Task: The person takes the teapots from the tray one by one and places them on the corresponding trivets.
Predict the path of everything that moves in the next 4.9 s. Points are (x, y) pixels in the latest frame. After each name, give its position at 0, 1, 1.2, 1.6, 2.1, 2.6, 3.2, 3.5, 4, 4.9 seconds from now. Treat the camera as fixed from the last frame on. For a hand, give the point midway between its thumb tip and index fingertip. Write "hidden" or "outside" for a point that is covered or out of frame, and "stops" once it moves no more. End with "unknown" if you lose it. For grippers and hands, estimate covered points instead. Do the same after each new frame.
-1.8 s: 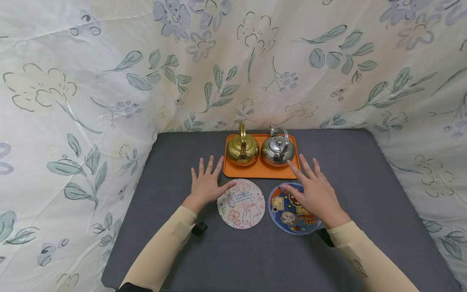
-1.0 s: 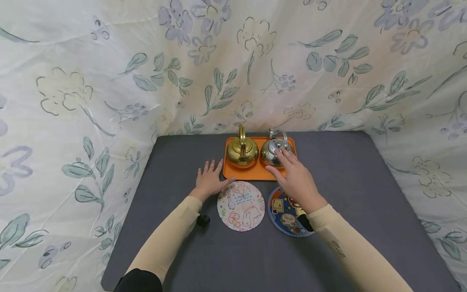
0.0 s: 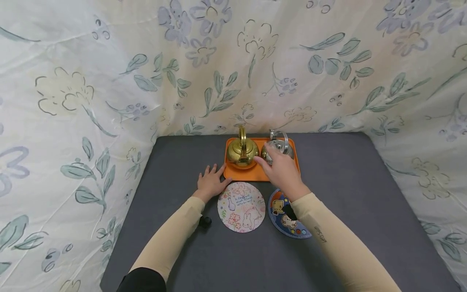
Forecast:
gold teapot: (243, 152) (243, 152) (243, 152) (243, 152) (238, 152) (239, 153) (238, 154) (238, 156) (235, 161) (239, 172)
right hand: (261, 151) (246, 139) (244, 139) (241, 144) (241, 145) (244, 145) (244, 143) (244, 145) (244, 152) (249, 165)

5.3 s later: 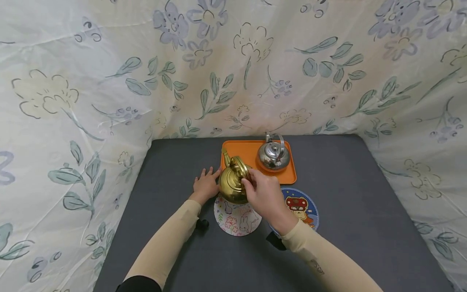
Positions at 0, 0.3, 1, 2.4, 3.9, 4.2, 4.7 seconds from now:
gold teapot: (235, 183) (234, 191) (237, 198) (237, 202) stops
right hand: (245, 177) (244, 185) (245, 190) (243, 195) (268, 152) (274, 147) (278, 145)

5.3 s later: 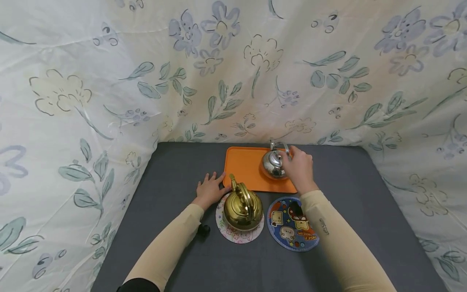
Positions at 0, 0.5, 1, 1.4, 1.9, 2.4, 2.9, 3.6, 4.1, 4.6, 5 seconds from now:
silver teapot: (275, 163) (275, 163) (275, 163) (275, 165) (275, 165) (278, 167) (281, 173) (286, 182) (290, 187) (293, 201) (295, 206)
right hand: (287, 150) (285, 155) (285, 158) (285, 158) (287, 157) (291, 157) (293, 162) (303, 172) (308, 179) (311, 194) (312, 201)

